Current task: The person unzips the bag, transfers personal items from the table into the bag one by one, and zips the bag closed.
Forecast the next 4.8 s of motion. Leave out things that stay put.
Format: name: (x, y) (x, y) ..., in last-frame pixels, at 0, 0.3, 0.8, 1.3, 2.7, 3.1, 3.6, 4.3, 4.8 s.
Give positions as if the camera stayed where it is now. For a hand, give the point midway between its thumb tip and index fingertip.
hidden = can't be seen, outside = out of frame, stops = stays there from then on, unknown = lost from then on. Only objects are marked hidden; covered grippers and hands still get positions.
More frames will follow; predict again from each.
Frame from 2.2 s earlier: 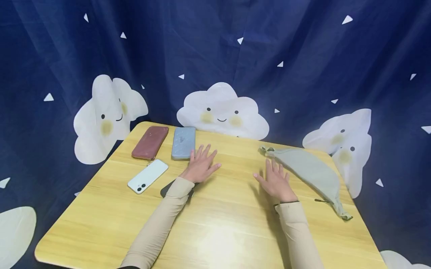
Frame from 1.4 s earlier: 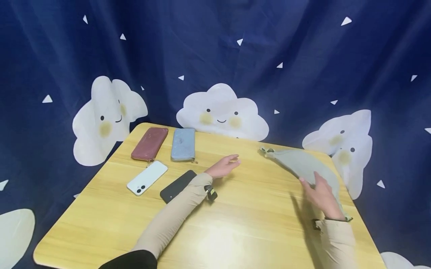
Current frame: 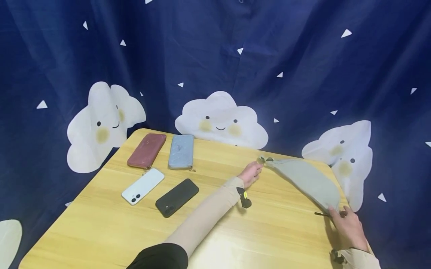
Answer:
gray-green zippered waist bag: (309, 181) (309, 181) (309, 181) (307, 181) (294, 179) (284, 178) (273, 174) (266, 170) (268, 172)
left hand: (258, 165) (260, 164) (263, 163) (264, 162) (247, 158) (239, 156) (227, 153) (219, 152) (232, 158)
right hand: (341, 207) (339, 209) (336, 210) (336, 211) (319, 203) (309, 200) (296, 195) (286, 194) (289, 197)

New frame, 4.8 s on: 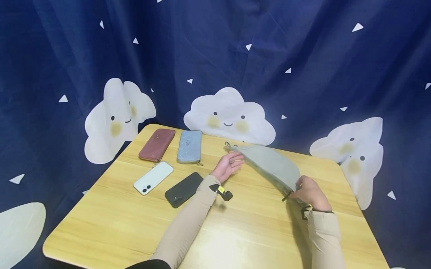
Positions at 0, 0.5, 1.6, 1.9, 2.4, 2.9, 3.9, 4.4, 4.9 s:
left hand: (238, 154) (263, 168) (281, 189) (281, 193) (284, 202) (281, 199) (278, 197) stops

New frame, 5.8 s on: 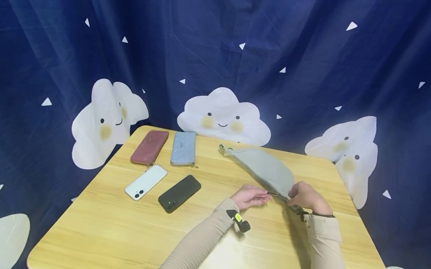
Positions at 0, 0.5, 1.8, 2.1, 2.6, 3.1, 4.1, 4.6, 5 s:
left hand: (268, 195) (267, 195) (263, 191) (262, 190) stops

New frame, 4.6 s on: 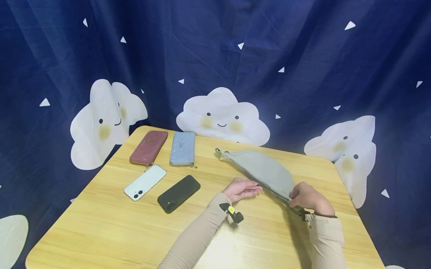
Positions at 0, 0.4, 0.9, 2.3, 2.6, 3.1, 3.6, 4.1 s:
left hand: (257, 186) (257, 186) (256, 184) (253, 182) (252, 181) stops

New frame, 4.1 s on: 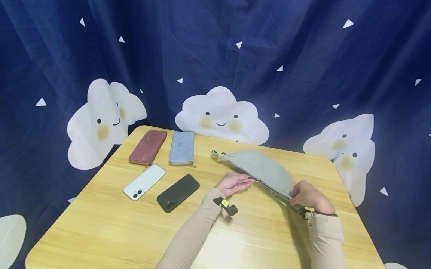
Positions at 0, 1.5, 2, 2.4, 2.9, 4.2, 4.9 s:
left hand: (248, 178) (243, 174) (242, 173) (240, 172) (238, 171) (234, 168) (231, 165)

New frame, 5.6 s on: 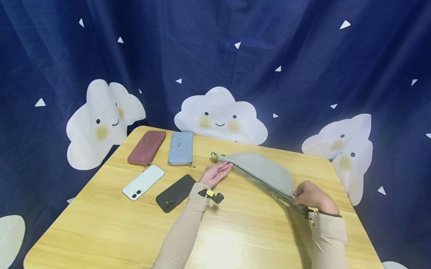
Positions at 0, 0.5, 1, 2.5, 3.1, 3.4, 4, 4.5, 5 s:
gray-green zippered waist bag: (264, 171) (265, 171) (264, 171) (260, 171) (256, 170) (254, 170) (253, 166) (253, 165) (251, 163)
left hand: (226, 163) (225, 162) (222, 161) (215, 156) (214, 152) (215, 151) (238, 175) (245, 185) (246, 193)
right hand: (295, 202) (295, 201) (295, 201) (285, 207) (270, 207) (268, 204) (253, 193) (262, 189) (264, 184)

